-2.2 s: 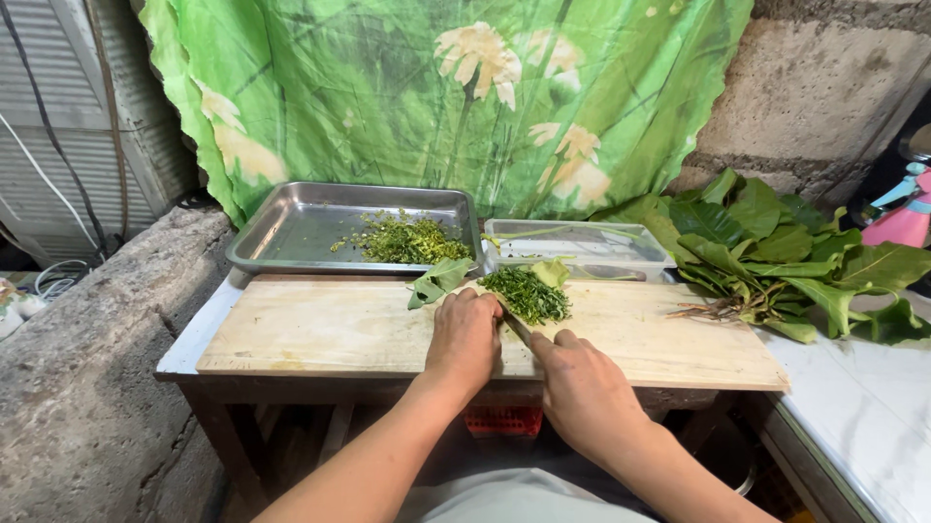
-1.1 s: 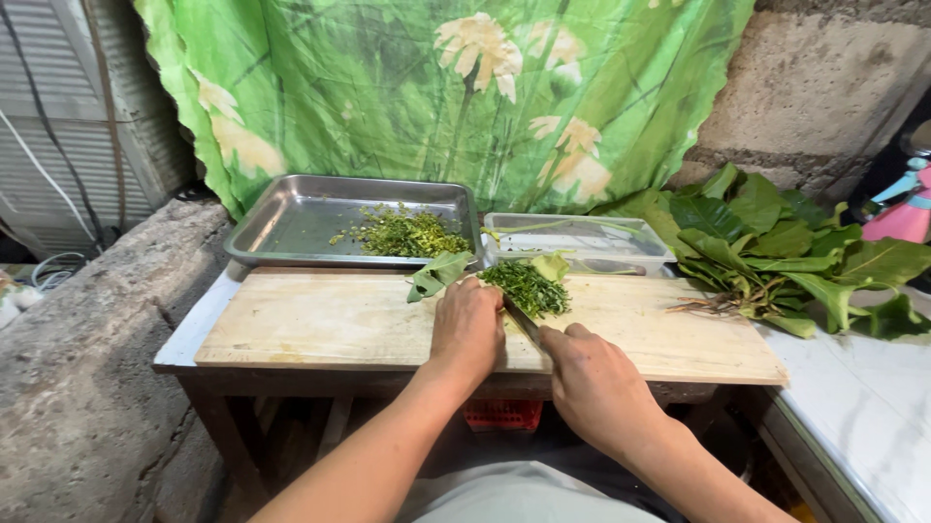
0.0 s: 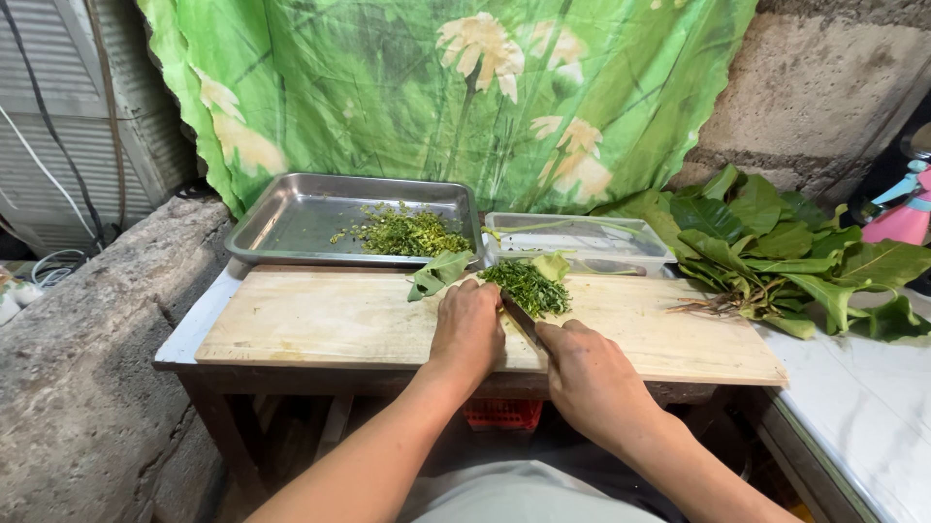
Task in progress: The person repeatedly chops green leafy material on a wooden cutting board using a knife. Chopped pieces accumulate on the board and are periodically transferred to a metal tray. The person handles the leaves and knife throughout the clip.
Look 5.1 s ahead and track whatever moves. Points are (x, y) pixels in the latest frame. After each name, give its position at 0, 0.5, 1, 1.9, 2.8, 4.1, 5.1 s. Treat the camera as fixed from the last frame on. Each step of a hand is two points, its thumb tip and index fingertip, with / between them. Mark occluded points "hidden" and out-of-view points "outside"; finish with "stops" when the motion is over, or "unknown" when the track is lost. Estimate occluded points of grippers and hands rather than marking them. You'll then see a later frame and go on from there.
right hand: (555, 354)/(540, 331) (543, 352)/(536, 332) (548, 347)/(537, 331) (550, 364)/(535, 350) (551, 350)/(538, 329) (548, 357)/(536, 339) (541, 356)/(537, 341)

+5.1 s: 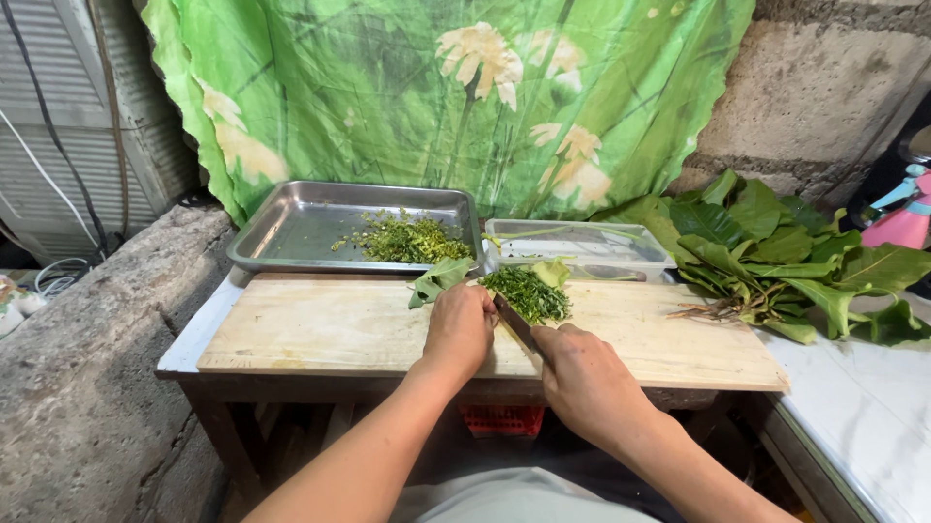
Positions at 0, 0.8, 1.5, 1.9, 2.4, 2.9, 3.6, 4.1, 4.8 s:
kitchen knife: (514, 321) (514, 323) (516, 325) (512, 321) (515, 328) (528, 310) (532, 312) (537, 312) (541, 314)
green leaf piece: (439, 278) (439, 278) (439, 278) (439, 278) (439, 278) (439, 278) (461, 266) (483, 274) (496, 292)
left hand: (491, 313)/(491, 314) (489, 313)/(487, 314) (487, 311)/(487, 314) (483, 311)/(487, 313) (482, 310)/(484, 312) (495, 312)/(496, 303) (455, 285)/(445, 263) (465, 280)/(469, 282) (481, 298)/(482, 290)
right hand: (542, 356)/(538, 341) (543, 362)/(538, 351) (546, 363)/(537, 348) (537, 353)/(533, 340) (542, 361)/(529, 344) (560, 350)/(548, 338) (565, 346)/(548, 325) (569, 348)/(553, 326) (570, 348)/(558, 328)

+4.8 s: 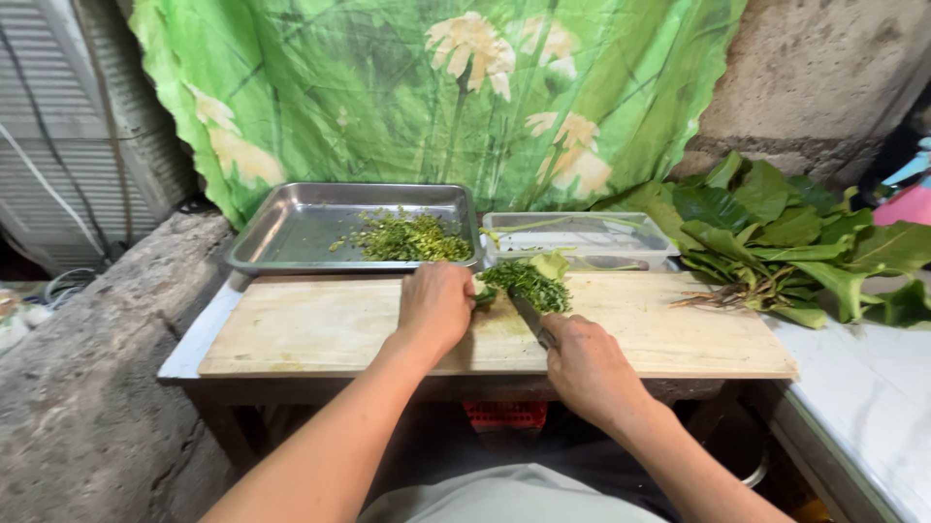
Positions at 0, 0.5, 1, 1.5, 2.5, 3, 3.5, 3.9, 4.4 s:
kitchen knife: (528, 314) (528, 312) (529, 314) (528, 312) (526, 314) (522, 320) (520, 307) (508, 309) (505, 309)
green leaf piece: (482, 293) (489, 298) (488, 300) (498, 299) (501, 314) (501, 313) hidden hidden hidden
left hand: (468, 299)/(469, 292) (468, 320)/(464, 317) (469, 313)/(472, 306) (469, 321)/(478, 315) (478, 325)/(490, 317) stops
right hand: (558, 348)/(546, 328) (561, 346)/(547, 318) (561, 349)/(549, 329) (560, 350)/(547, 321) (552, 343)/(540, 325) (562, 363)/(545, 336) (552, 343)/(539, 324) (535, 338)/(529, 326) (531, 338)/(525, 328)

